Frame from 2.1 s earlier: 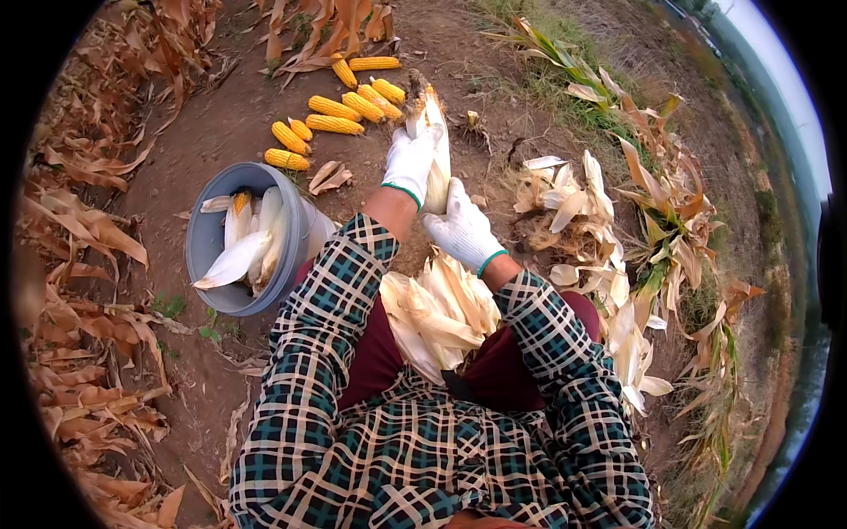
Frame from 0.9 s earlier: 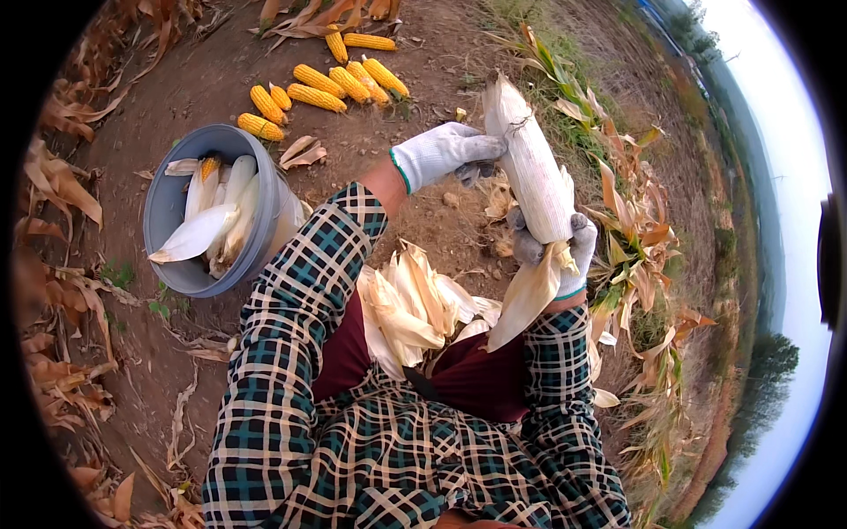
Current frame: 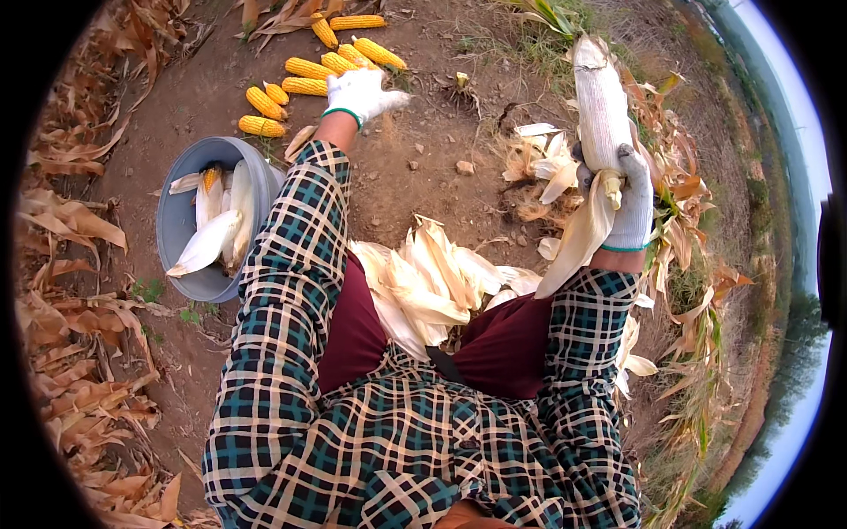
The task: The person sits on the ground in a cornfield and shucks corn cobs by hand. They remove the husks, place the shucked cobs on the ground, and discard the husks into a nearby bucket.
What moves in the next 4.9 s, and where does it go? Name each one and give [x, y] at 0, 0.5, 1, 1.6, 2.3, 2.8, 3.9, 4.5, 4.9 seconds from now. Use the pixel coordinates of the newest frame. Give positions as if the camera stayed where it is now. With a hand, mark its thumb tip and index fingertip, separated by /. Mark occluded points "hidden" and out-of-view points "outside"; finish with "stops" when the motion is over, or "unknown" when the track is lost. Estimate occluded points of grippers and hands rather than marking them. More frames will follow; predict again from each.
large corn ear with dark tip: [601, 111] [556, 101] [430, 104] [423, 106] [365, 101] [377, 120] [495, 135] [434, 96] [463, 97]
long tan husk leaf: [578, 241] [548, 238] [478, 221] [503, 254] [438, 216] [431, 281] hidden hidden hidden
left hand: [404, 99]/[377, 79] [395, 75]/[378, 73] [433, 93]/[450, 99] [418, 84]/[443, 86] [376, 72]/[374, 68] [363, 93]/[388, 90] [468, 171]/[452, 140] [422, 137]/[455, 119] [463, 154]/[454, 118]
right hand: [628, 148]/[601, 133] [578, 139]/[567, 130] [450, 172]/[450, 123] [427, 176]/[425, 127] [422, 261]/[409, 265] [442, 331]/[458, 308] [526, 101]/[507, 94] [477, 119]/[476, 106] [487, 115]/[487, 114]

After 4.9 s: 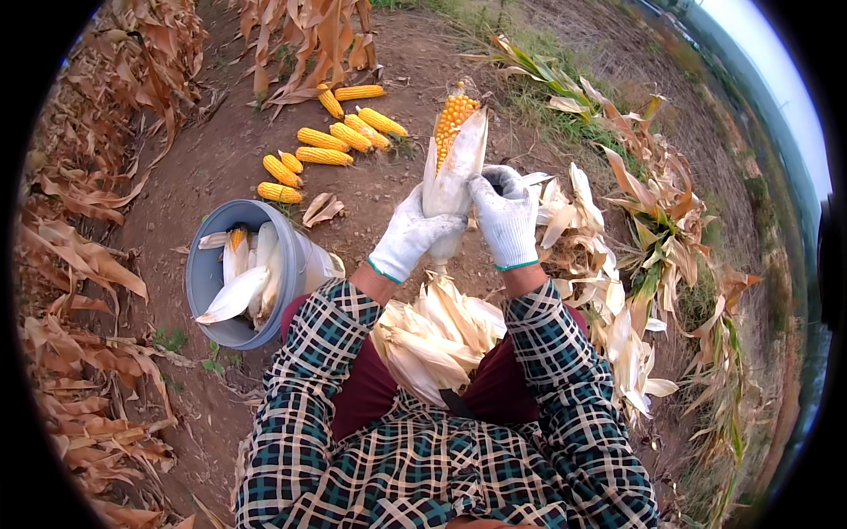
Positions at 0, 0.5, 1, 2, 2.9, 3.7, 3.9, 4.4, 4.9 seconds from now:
large corn ear with dark tip: [454, 165] [452, 189] [405, 159] [333, 164] [420, 186] [354, 174] [377, 169] [421, 170] [488, 165]
wide pointed cream husk leaf: hidden [487, 165] [486, 162] [412, 70] [517, 153] [480, 165] [577, 139] hidden hidden
left hand: [458, 215]/[449, 183] [440, 204]/[470, 197] [440, 191]/[432, 162] [300, 155]/[328, 143] [402, 162]/[423, 156] [327, 154]/[372, 145] [354, 157]/[389, 147] [408, 164]/[415, 154] [427, 179]/[452, 183]
right hand: [475, 179]/[475, 178] [486, 188]/[484, 187] [496, 193]/[497, 188] [472, 195]/[483, 168] [493, 166]/[481, 185] [499, 184]/[502, 164] [575, 166]/[604, 163] [426, 229]/[446, 187] [499, 191]/[485, 156]

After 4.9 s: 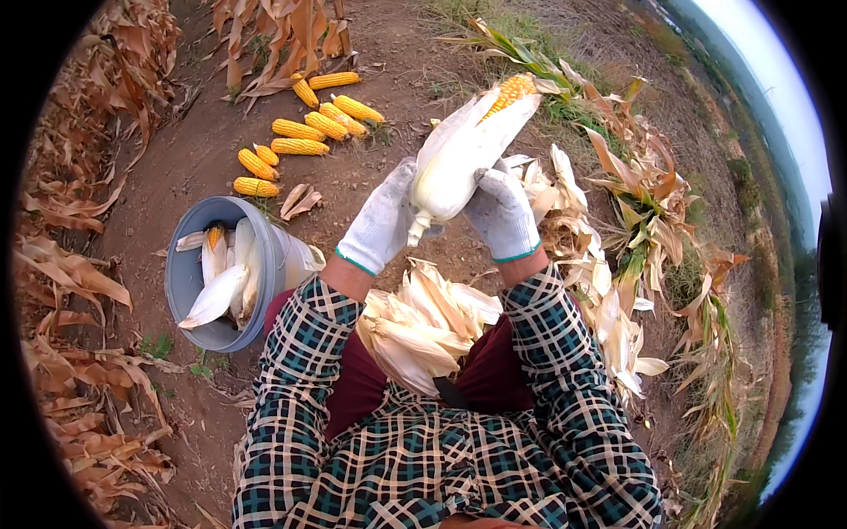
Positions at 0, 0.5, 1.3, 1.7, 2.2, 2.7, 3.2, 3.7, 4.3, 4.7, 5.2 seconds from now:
large corn ear with dark tip: [470, 148] [476, 168] [478, 168] [415, 141] [462, 178] [429, 167] [421, 164] [449, 175] [369, 126] [354, 113] [348, 110]
left hand: [406, 165]/[433, 167] [455, 235]/[428, 180] [469, 228]/[434, 176] [381, 175]/[435, 171] [427, 183]/[444, 177] [433, 187]/[430, 170] [410, 184]/[432, 170] [435, 191]/[450, 180] [352, 112]/[371, 108] [352, 116]/[362, 106] [373, 128]/[357, 104]
right hand: [483, 175]/[466, 139] [515, 143]/[488, 129] [519, 142]/[491, 128] [498, 161]/[473, 140] [491, 153]/[454, 146] [478, 157]/[450, 142] [445, 176]/[452, 154] [486, 143]/[484, 141] [446, 156]/[436, 166] [484, 128]/[499, 125] [601, 119]/[601, 125]

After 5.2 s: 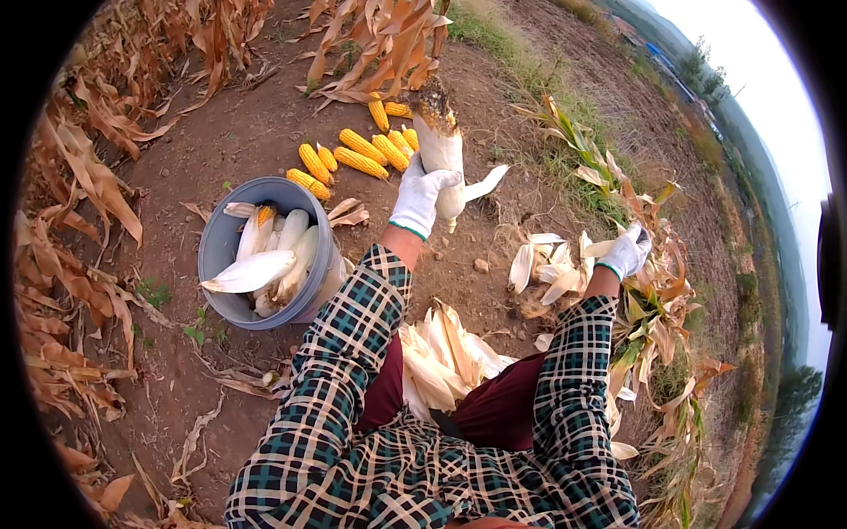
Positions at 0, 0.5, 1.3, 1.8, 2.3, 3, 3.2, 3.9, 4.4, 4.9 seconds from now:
large corn ear with dark tip: [439, 152] [477, 163] [451, 175] [439, 185] [451, 189] [546, 206] [567, 214] [529, 206] [581, 216] [514, 221]
bunch of pale husks on a stem: hidden hidden hidden hidden hidden hidden hidden hidden [476, 203] [607, 236]
left hand: [457, 176]/[446, 149] [477, 190]/[482, 161] [407, 149]/[426, 146] [390, 134]/[441, 131] [390, 145]/[408, 143] [362, 144]/[386, 175] [382, 141]/[402, 165] [503, 206]/[499, 200] [445, 174]/[435, 176] [495, 225]/[503, 231]
right hand: [634, 219]/[633, 224] [482, 230]/[499, 193] [453, 246]/[485, 209] [450, 263]/[467, 218] [431, 265]/[457, 221] [562, 206]/[552, 188] [588, 209]/[580, 195] [501, 217]/[514, 197] [591, 211]/[597, 205] [520, 233]/[543, 204]

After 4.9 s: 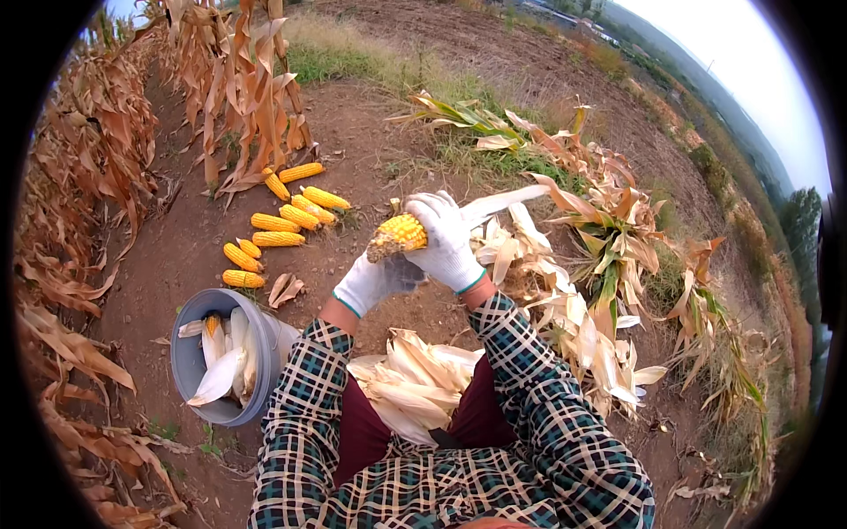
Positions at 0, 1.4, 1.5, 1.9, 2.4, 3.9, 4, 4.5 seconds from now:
large corn ear with dark tip: [404, 235] [396, 233] [403, 233] [421, 257] [426, 256] [414, 277] [418, 278] [412, 303]
bunch of pale husks on a stem: [500, 202] [419, 155] [427, 154] [479, 192] [488, 187] hidden hidden hidden
left hand: [391, 246]/[408, 245] [393, 267]/[369, 232] [394, 267]/[371, 233] [403, 291]/[392, 244] [408, 295]/[394, 257] [414, 312]/[418, 291] [417, 315]/[420, 295] [409, 365]/[400, 329]
right hand: [408, 244]/[411, 210] [443, 212]/[437, 215] [423, 223]/[428, 225] [463, 194]/[457, 192] [497, 182]/[484, 177] [442, 206]/[407, 220] [447, 205]/[417, 216] [454, 191]/[454, 208]

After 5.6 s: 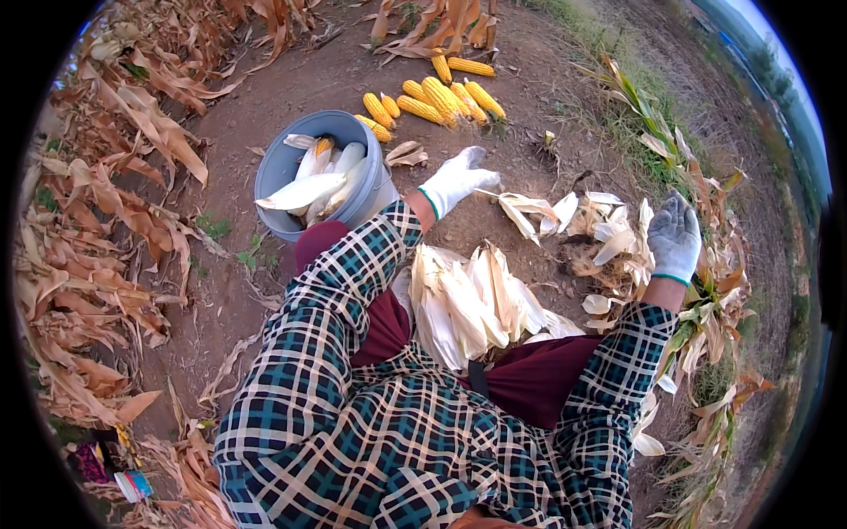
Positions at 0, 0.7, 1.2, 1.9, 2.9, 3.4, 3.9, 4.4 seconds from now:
husked corn ear with exposed orange tip: [314, 161] [314, 161] [315, 142] [319, 131] [325, 170] stops
broad white husk leaf: [303, 192] [303, 192] [303, 192] [303, 192] [459, 113] [624, 191] [509, 295] [484, 328]
left hand: [492, 177]/[479, 153] [323, 172]/[311, 164] [325, 167]/[306, 153] [325, 146]/[301, 123] [436, 140]/[434, 130] [466, 171]/[463, 161] [469, 152]/[460, 145] [328, 170]/[317, 164]
right hand: [691, 212]/[682, 197] [691, 217]/[683, 203] [672, 203]/[661, 189] [664, 202]/[653, 191] [582, 176]/[577, 167] [672, 194]/[666, 197] [533, 271]/[533, 262] [510, 337]/[523, 329]

